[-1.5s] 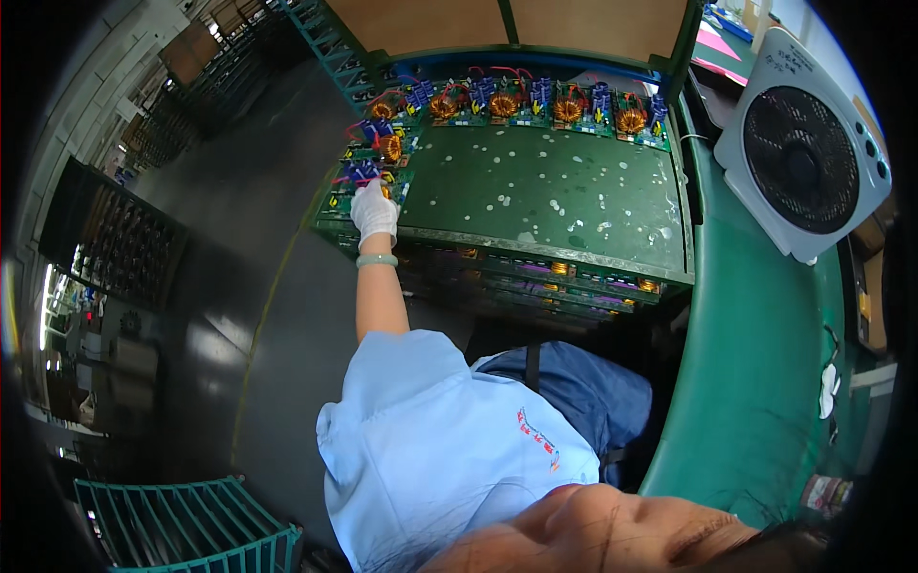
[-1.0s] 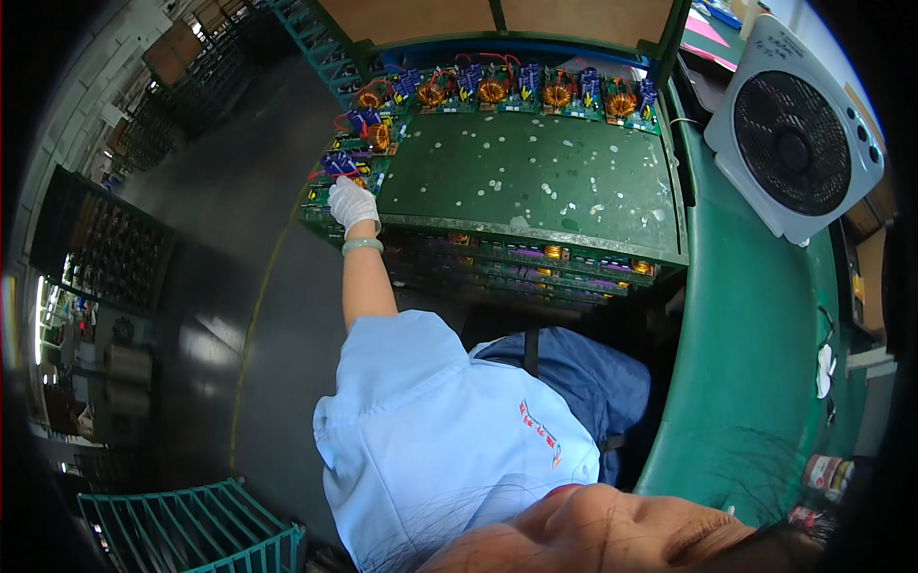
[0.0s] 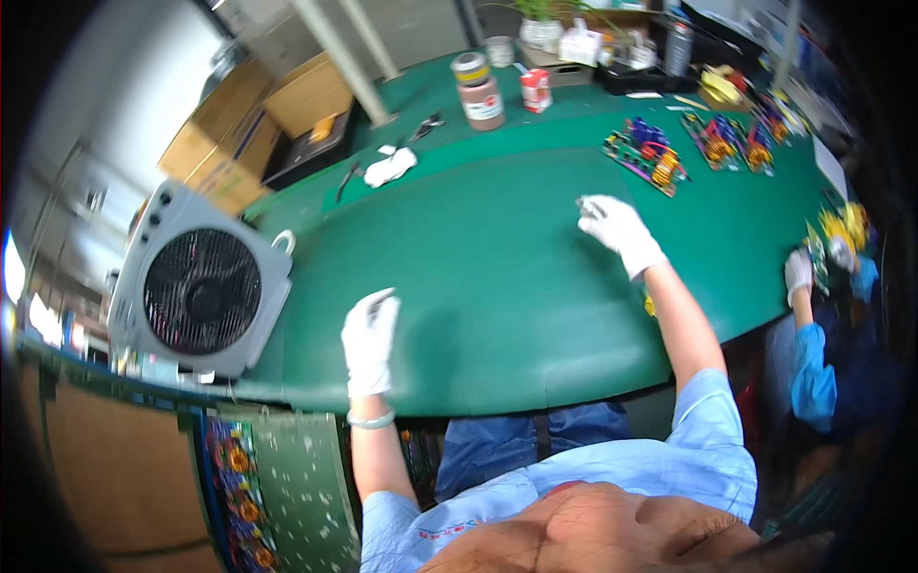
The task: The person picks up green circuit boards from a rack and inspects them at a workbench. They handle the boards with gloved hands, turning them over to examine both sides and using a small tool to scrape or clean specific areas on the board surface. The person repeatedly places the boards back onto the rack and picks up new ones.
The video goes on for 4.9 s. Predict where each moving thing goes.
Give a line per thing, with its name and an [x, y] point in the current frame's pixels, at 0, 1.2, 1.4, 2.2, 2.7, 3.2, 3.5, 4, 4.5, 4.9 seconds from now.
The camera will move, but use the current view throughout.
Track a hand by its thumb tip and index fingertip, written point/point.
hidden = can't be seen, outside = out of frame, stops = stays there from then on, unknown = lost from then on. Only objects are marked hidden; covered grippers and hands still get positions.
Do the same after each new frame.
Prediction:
green circuit board with copper coil and blue capacitors: [647, 155] [483, 297] [474, 294] [487, 285] [481, 291] [481, 292] [481, 278] [494, 270] [482, 281] [494, 287]
small flat metal scraper blade: [588, 209] [543, 218] [534, 221] [576, 254] [586, 254] [589, 265] [578, 244] [576, 234] [580, 233] [585, 216]
left hand: [393, 303]/[387, 294] [422, 241]/[429, 239] [442, 254]/[452, 263] [457, 281]/[469, 272] [456, 266]/[468, 264] [455, 266]/[470, 263] [446, 281]/[461, 281] [440, 290]/[450, 296] [449, 293]/[457, 291] [489, 307]/[468, 263]
right hand: [582, 222]/[583, 203] [450, 277]/[492, 271] [515, 242]/[525, 243] [560, 267]/[560, 282] [569, 273]/[561, 274] [571, 289]/[572, 288] [565, 260]/[568, 277] [565, 252]/[564, 271] [574, 254]/[574, 267] [564, 232]/[557, 234]

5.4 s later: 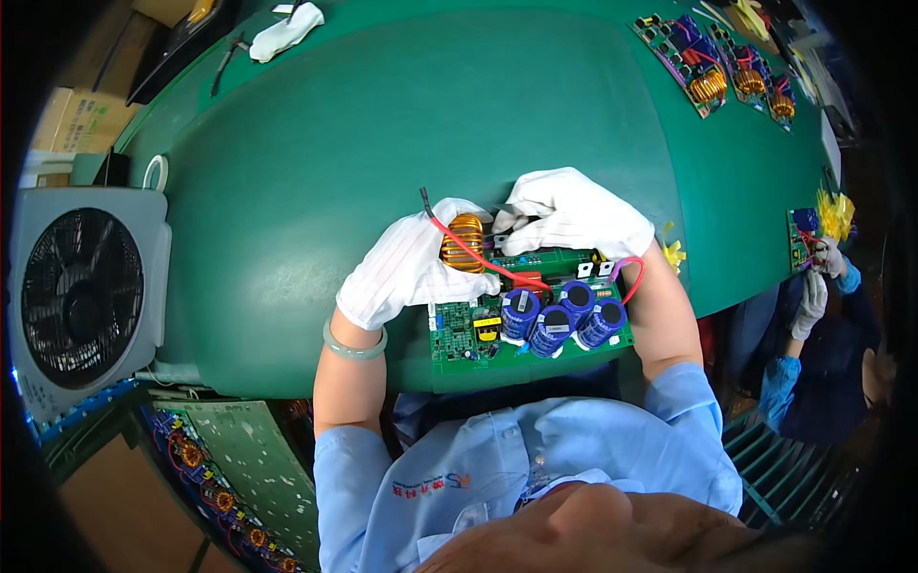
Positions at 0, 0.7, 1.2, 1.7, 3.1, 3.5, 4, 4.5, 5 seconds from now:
green circuit board with copper coil and blue capacitors: [528, 304] [531, 299] [531, 298] [528, 302] [455, 268] [472, 273] [461, 273] [456, 274] [496, 194]
small flat metal scraper blade: [505, 211] [532, 189] [562, 199] [553, 189] [523, 193] [538, 189] [533, 185] [595, 150] [632, 125]
left hand: [493, 292]/[477, 216] [489, 285]/[471, 220] [485, 288]/[473, 220] [472, 279]/[471, 220] [423, 248]/[413, 205] [429, 259]/[418, 208] [425, 253]/[415, 205] [423, 253]/[423, 204] [404, 165]/[425, 157]
right hand: [513, 249]/[524, 227] [538, 222]/[561, 210] [574, 244]/[586, 223] [567, 221]/[585, 206] [538, 243]/[549, 228] [548, 238]/[560, 235] [541, 229]/[554, 238] [575, 203]/[554, 187] [589, 128]/[578, 121]

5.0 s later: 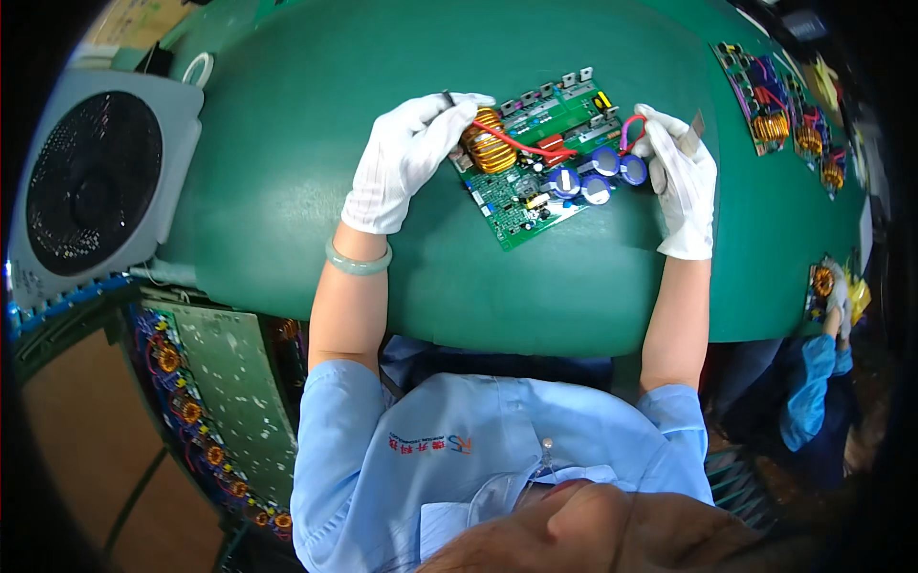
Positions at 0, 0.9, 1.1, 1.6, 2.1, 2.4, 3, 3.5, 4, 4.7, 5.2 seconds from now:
green circuit board with copper coil and blue capacitors: [548, 158] [542, 162] [541, 161] [548, 162] [546, 162] [539, 159] [544, 162] [537, 160] [549, 158] [505, 99] [507, 101]
small flat metal scraper blade: [694, 132] [692, 140] [690, 137] [688, 136] [687, 136] [680, 134] [684, 136] [681, 136] [676, 133] [676, 149] [680, 158]
left hand: [465, 104]/[486, 103] [458, 108]/[472, 119] [455, 109]/[471, 113] [347, 69]/[379, 81] [420, 119]/[433, 97] [459, 130]/[488, 106] [359, 128]/[361, 115] [449, 145]/[457, 126] [502, 169]/[524, 127] [428, 120]/[475, 123] [432, 121]/[475, 127]
right hand: [653, 122]/[643, 113] [650, 136]/[641, 123] [646, 135]/[637, 124] [645, 134]/[635, 124] [642, 136]/[632, 125] [637, 136]/[628, 126] [639, 137]/[631, 126] [637, 135]/[627, 125] [632, 132]/[619, 123] [641, 130]/[620, 115] [639, 138]/[627, 120]

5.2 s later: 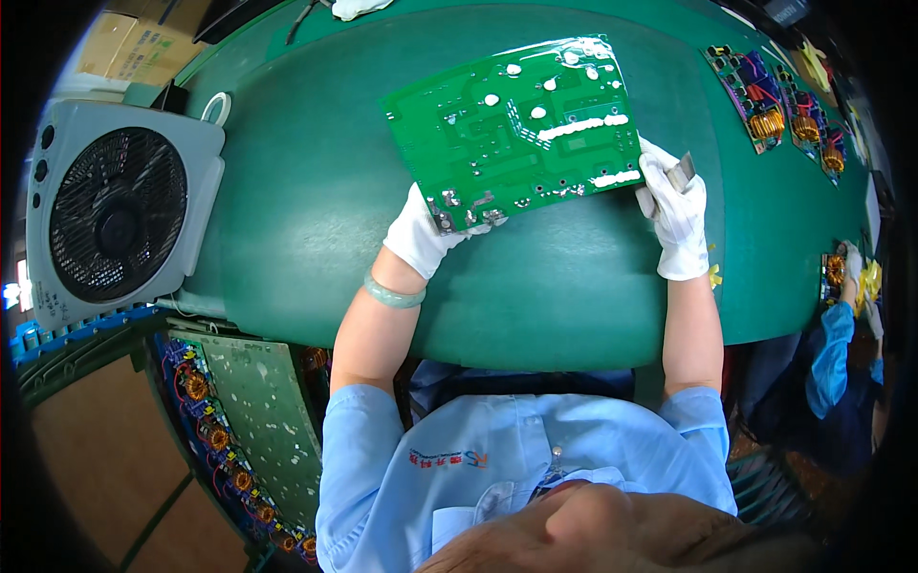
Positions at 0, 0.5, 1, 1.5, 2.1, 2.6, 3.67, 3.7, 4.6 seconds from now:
green circuit board with copper coil and blue capacitors: [516, 132] [522, 133] [531, 145] [533, 145] [530, 144] [532, 144] [539, 144] [539, 144] [520, 139]
small flat metal scraper blade: [681, 170] [680, 169] [536, 201] [515, 207] [513, 209] [505, 210] [500, 211] [500, 211] hidden
left hand: [448, 155]/[488, 158] [459, 150]/[497, 157] [469, 148]/[501, 154] [476, 147]/[505, 154] [476, 152]/[502, 156] [476, 152]/[502, 157] [482, 150]/[505, 157] [482, 150]/[505, 156] [455, 148]/[492, 153]
right hand: [641, 156]/[629, 139] [642, 153]/[635, 135] [569, 210]/[546, 177] [545, 215]/[531, 186] [548, 216]/[531, 191] [543, 218]/[523, 195] [538, 221]/[515, 192] [538, 221]/[515, 192] [630, 167]/[616, 155]

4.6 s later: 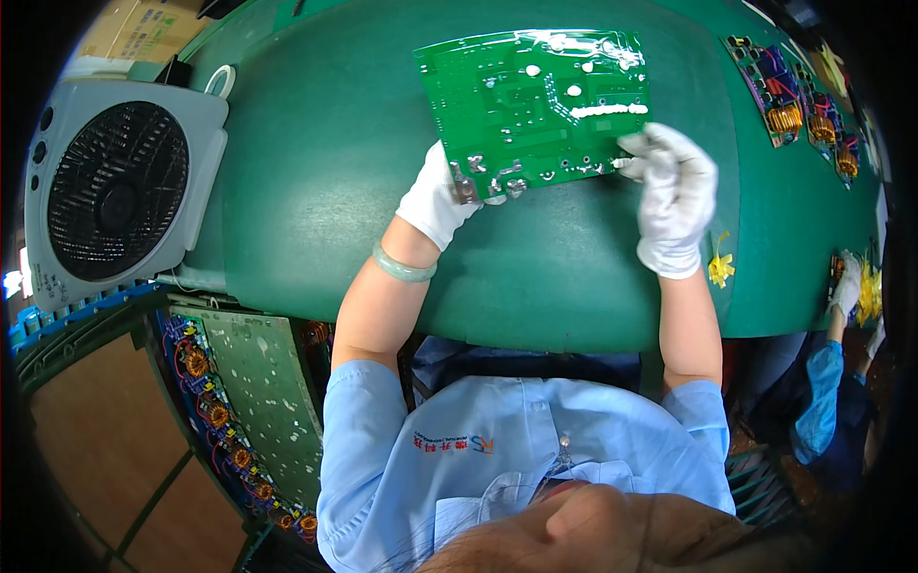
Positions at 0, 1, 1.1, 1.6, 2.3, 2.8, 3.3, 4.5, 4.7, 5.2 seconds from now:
green circuit board with copper coil and blue capacitors: [536, 112] [546, 119] [543, 117] [541, 121] [540, 127] [543, 128] [546, 127] [545, 126] [547, 125] [456, 68]
left hand: [468, 118]/[506, 125] [445, 122]/[486, 127] [440, 117]/[481, 123] [446, 121]/[486, 122] [459, 114]/[501, 109] [472, 113]/[514, 103] [480, 106]/[523, 96] [480, 121]/[513, 118] [482, 125]/[509, 121] [425, 104]/[425, 96]
right hand: [651, 146]/[636, 133] [662, 134]/[650, 120] [660, 132]/[648, 120] [658, 139]/[651, 127] [657, 144]/[650, 132] [662, 137]/[656, 125] [662, 133]/[656, 125] [663, 127]/[655, 117] [662, 127]/[655, 117] [660, 116]/[648, 105]

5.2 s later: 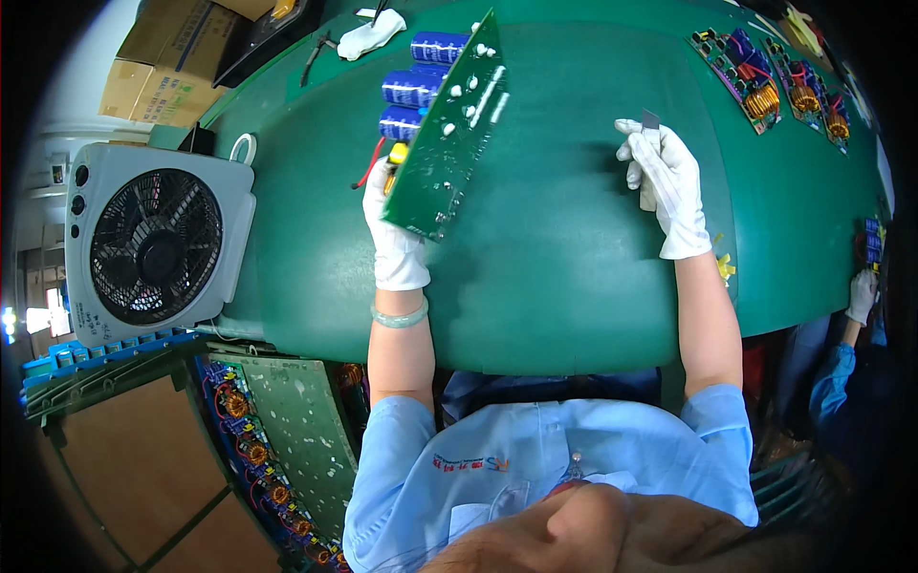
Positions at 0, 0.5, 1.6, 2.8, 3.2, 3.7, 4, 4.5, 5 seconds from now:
green circuit board with copper coil and blue capacitors: [442, 129] [385, 157] [307, 509] [324, 521] [329, 527] [329, 527] hidden hidden hidden
small flat metal scraper blade: [651, 126] [637, 129] hidden hidden hidden [752, 290] [740, 323] [748, 365] [749, 382]
left hand: [422, 164]/[422, 156] [363, 177]/[351, 183] [299, 516]/[274, 485] [326, 504]/[316, 514] [326, 387]/[294, 377] [612, 405]/[640, 343] [337, 180]/[302, 166] [621, 97]/[618, 58] [606, 364]/[661, 330]
right hand: [632, 136]/[621, 128] [623, 142]/[611, 131] [612, 111]/[597, 95] [594, 120]/[588, 128] [622, 192]/[609, 177] [742, 304]/[734, 279] [728, 333]/[720, 312] [736, 380]/[730, 359] [736, 395]/[729, 375]

